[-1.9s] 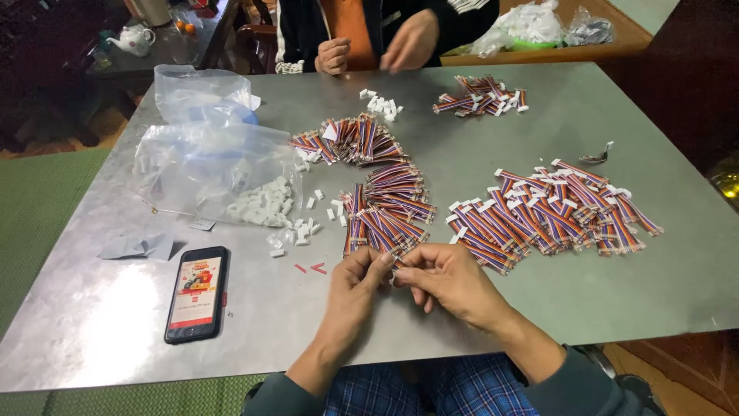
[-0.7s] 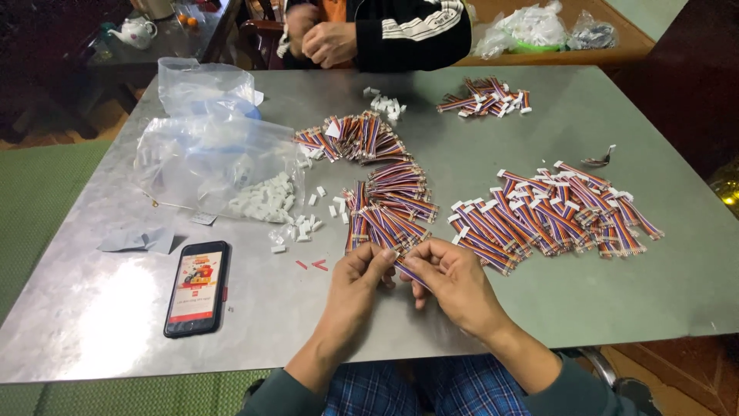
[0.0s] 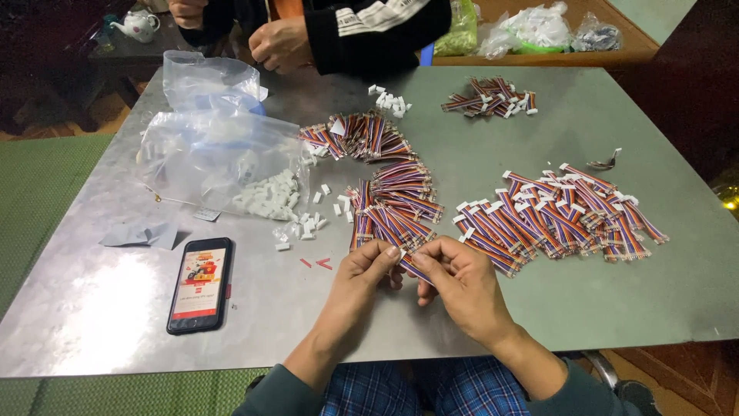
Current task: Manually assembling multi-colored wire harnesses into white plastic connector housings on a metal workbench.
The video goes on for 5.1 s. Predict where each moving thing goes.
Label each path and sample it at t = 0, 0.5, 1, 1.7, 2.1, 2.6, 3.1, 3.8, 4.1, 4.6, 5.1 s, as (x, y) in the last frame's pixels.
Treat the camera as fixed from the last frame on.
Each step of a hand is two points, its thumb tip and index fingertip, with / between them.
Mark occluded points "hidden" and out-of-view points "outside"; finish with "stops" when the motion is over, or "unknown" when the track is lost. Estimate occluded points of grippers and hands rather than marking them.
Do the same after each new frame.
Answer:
multi-colored wire harness with white connector: (416, 268) (409, 271) (470, 244) hidden hidden hidden hidden hidden hidden hidden hidden
multi-colored ribbon wire harness: hidden hidden hidden (416, 226) (420, 245) (424, 261) (418, 293) (416, 282) (413, 271) (439, 259) (425, 257)
left hand: (397, 249)/(398, 269) (397, 253)/(394, 274) (369, 239)/(367, 235) (413, 258)/(410, 252) (415, 269)/(416, 275) (422, 283)/(419, 289) (409, 267)/(403, 270) (406, 255)/(401, 263) (411, 263)/(402, 246) (286, 246)/(275, 246) (403, 259)/(401, 252)
right hand: (414, 258)/(413, 270) (404, 272)/(409, 283) (463, 221)/(462, 211) (410, 248)/(412, 252) (411, 262)/(413, 264) (417, 249)/(431, 264) (402, 281)/(420, 292) (398, 273)/(403, 281) (403, 260)/(401, 270) (423, 248)/(424, 255) (417, 253)/(417, 266)

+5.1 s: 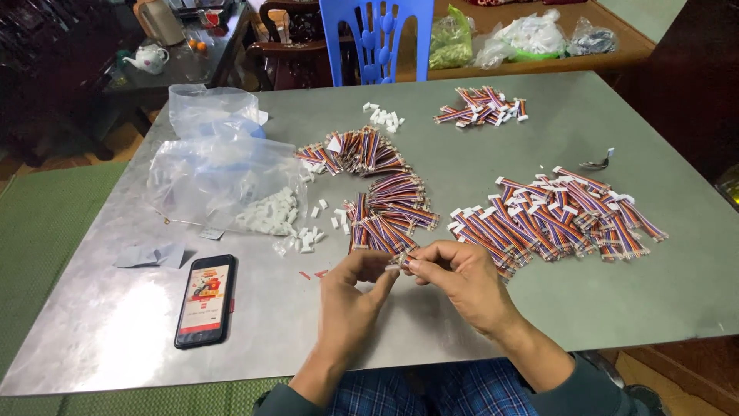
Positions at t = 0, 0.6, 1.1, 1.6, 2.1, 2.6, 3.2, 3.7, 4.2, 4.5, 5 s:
white plastic connector housing: (393, 267) (393, 265) (396, 267) (399, 271) (404, 275) (402, 275) (401, 274) (399, 270) (398, 268) (400, 273) (407, 259)
left hand: (397, 269)/(395, 263) (389, 262)/(400, 251) (391, 263)/(403, 257) (394, 266)/(406, 259) (399, 276)/(408, 263) (402, 280)/(404, 261) (398, 279)/(402, 263) (395, 272)/(399, 260) (397, 269)/(401, 281) (396, 268)/(394, 287) (389, 261)/(398, 274)
right hand: (410, 262)/(410, 276) (408, 272)/(406, 279) (407, 274)/(405, 279) (407, 274)/(411, 285) (410, 277)/(417, 291) (411, 283)/(410, 287) (406, 286)/(408, 290) (411, 274)/(402, 282) (400, 278)/(398, 288) (404, 273)/(403, 284) (411, 270)/(413, 275)

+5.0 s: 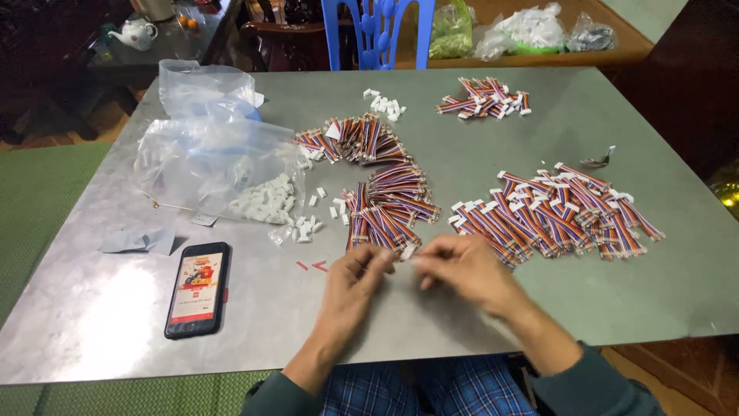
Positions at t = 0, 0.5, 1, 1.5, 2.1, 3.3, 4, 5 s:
multi-colored ribbon wire harness: hidden (391, 233) (407, 221) (415, 240) (416, 269) (401, 273) (424, 262) (417, 260)
left hand: (390, 253)/(398, 267) (371, 244)/(373, 244) (383, 248)/(387, 252) (409, 268)/(405, 266) (409, 266)/(406, 260) (394, 260)/(386, 272) (308, 246)/(301, 237) (388, 253)/(389, 242)
right hand: (412, 263)/(413, 268) (391, 238)/(407, 237) (411, 234)/(402, 214) (401, 260)/(404, 266) (410, 259)/(417, 273) (394, 272)/(394, 280) (407, 259)/(411, 268) (410, 261)/(409, 269)

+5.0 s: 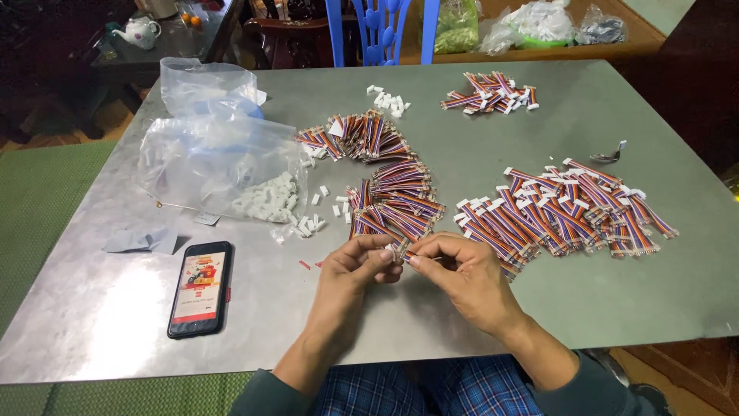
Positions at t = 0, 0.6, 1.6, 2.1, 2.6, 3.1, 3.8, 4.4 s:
white plastic connector housing: (391, 251) (398, 255) (404, 266) (405, 265) (407, 262) (408, 266) (404, 261) (407, 260)
left hand: (390, 252)/(391, 242) (393, 253)/(403, 243) (402, 271)/(405, 254) (402, 271)/(405, 254) (405, 270)/(408, 254) (407, 271)/(410, 256) (401, 268)/(405, 254) (404, 261)/(409, 251)
right hand: (413, 260)/(412, 269) (411, 264)/(408, 269) (412, 277)/(414, 284) (409, 273)/(412, 275) (416, 266)/(414, 269) (415, 270)/(416, 274) (410, 273)/(413, 267) (412, 266)/(403, 274)

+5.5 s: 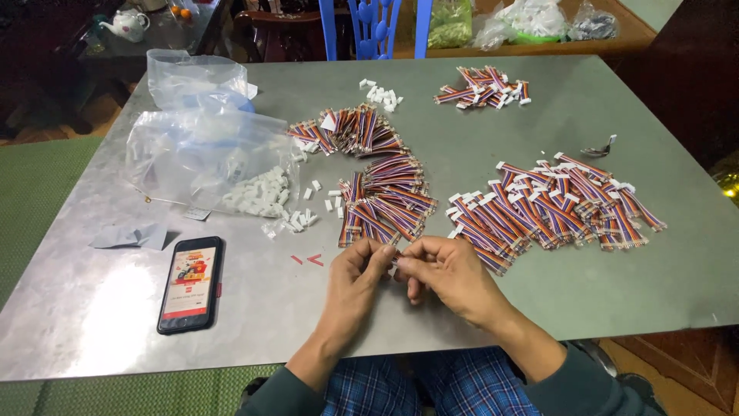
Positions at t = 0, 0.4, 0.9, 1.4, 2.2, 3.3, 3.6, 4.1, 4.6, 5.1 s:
multi-colored ribbon wire harness: (406, 269) (415, 284) hidden hidden hidden hidden hidden hidden hidden hidden
multi-colored ribbon wire harness: hidden hidden hidden (389, 217) (407, 234) (406, 265) (404, 260) (417, 252) (418, 249) (418, 256)
left hand: (390, 247)/(389, 268) (389, 246)/(394, 263) (349, 226)/(348, 217) (366, 228)/(357, 224) (406, 260)/(406, 271) (402, 255)/(400, 260) (400, 249)/(395, 248) (312, 231)/(313, 223) (369, 234)/(371, 231) (388, 243)/(392, 236)
right hand: (397, 262)/(397, 274) (394, 267)/(394, 275) (436, 227)/(430, 220) (393, 236)/(397, 230) (400, 253)/(399, 255) (390, 271)/(400, 277) (392, 252)/(389, 264) (402, 252)/(404, 258) (408, 247)/(410, 259) (404, 256)/(401, 262)

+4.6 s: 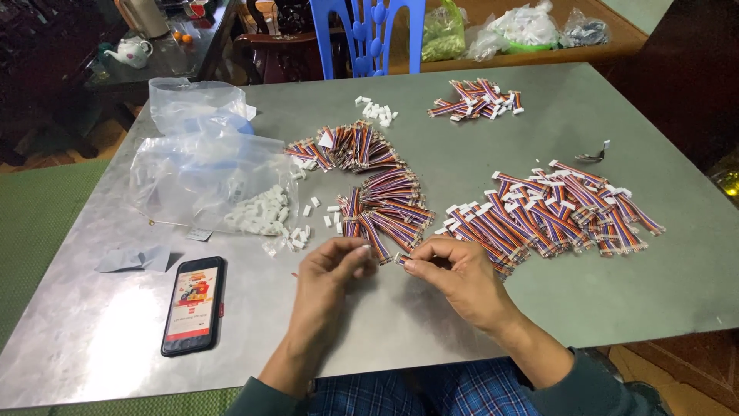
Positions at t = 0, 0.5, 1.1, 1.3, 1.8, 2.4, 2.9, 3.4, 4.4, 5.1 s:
multi-colored ribbon wire harness: (416, 263) (417, 270) (421, 272) (417, 272) (416, 276) (414, 277) (413, 278) (412, 276) (408, 281) (414, 292)
white plastic connector housing: hidden (389, 260) (393, 264) (394, 264) (401, 270) (399, 272) (399, 270) (394, 267) (397, 273) (391, 279)
left hand: (367, 251)/(369, 247) (387, 259)/(391, 251) (390, 260)/(395, 254) (391, 260)/(396, 254) (395, 267)/(398, 257) (397, 275)/(399, 261) (396, 274)/(398, 263) (389, 270)/(392, 259) (392, 263)/(395, 278) (389, 259)/(388, 280)
right hand: (406, 263)/(409, 274) (402, 271)/(400, 277) (403, 272)/(402, 277) (404, 270)/(404, 281) (408, 277)/(409, 284) (403, 279)/(402, 277) (404, 282)/(407, 285) (405, 281)/(397, 276) (401, 272)/(399, 282) (393, 275)/(398, 285)

